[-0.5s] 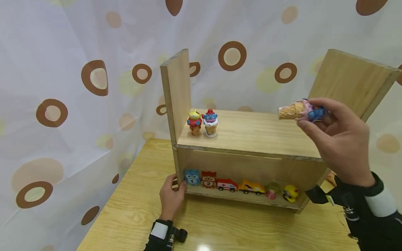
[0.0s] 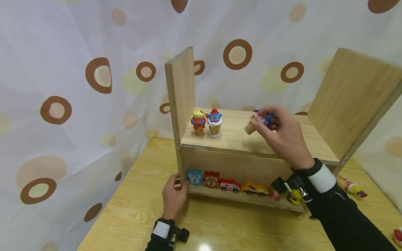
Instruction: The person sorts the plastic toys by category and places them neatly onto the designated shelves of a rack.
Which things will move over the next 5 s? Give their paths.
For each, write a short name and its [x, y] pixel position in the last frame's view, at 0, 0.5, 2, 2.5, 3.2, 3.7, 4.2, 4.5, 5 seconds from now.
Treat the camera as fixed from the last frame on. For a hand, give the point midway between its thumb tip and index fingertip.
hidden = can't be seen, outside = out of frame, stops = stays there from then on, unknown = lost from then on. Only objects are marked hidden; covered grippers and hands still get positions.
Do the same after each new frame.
blue Stitch ice cream cone toy: [259, 122] [240, 120] [233, 125] stops
right hand: [259, 119] [240, 117] [242, 120] unknown

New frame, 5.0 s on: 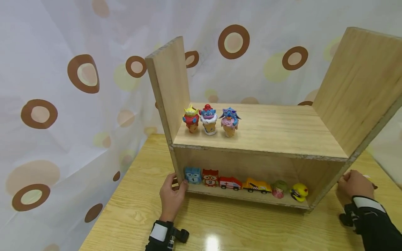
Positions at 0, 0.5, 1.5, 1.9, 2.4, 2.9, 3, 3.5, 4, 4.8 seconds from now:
pink pig ice cream cone toy: hidden [342, 180] [401, 150] outside outside [317, 84] [306, 88] [270, 107] [257, 119] [254, 123]
right hand: [344, 179] [339, 180] [383, 147] outside outside [313, 83] [301, 86] [265, 106] [254, 118] [253, 122]

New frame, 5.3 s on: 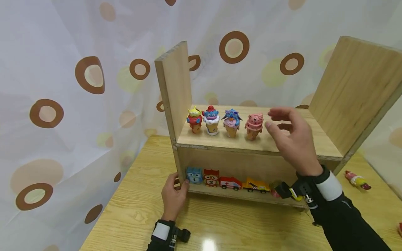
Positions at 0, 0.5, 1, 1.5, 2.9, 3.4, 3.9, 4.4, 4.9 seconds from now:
pink bear ice cream toy with yellow base: [357, 180] [357, 180] [357, 180] [357, 180] [372, 170] [372, 167] [370, 159] [366, 129] [296, 123]
right hand: [270, 117] [377, 122] [378, 142] [362, 171] [366, 166] unknown

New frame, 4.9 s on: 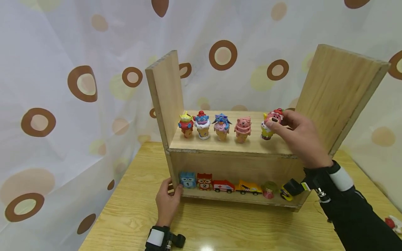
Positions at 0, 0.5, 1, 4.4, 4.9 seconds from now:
red-topped white cream ice cream toy: [394, 224] [394, 224] [394, 224] hidden outside

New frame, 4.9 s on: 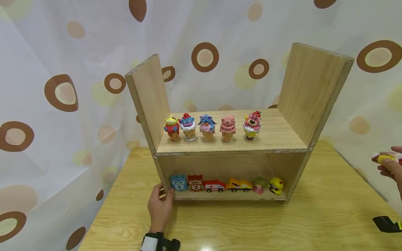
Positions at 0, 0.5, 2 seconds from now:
red-topped white cream ice cream toy: [389, 158] hidden [277, 128]

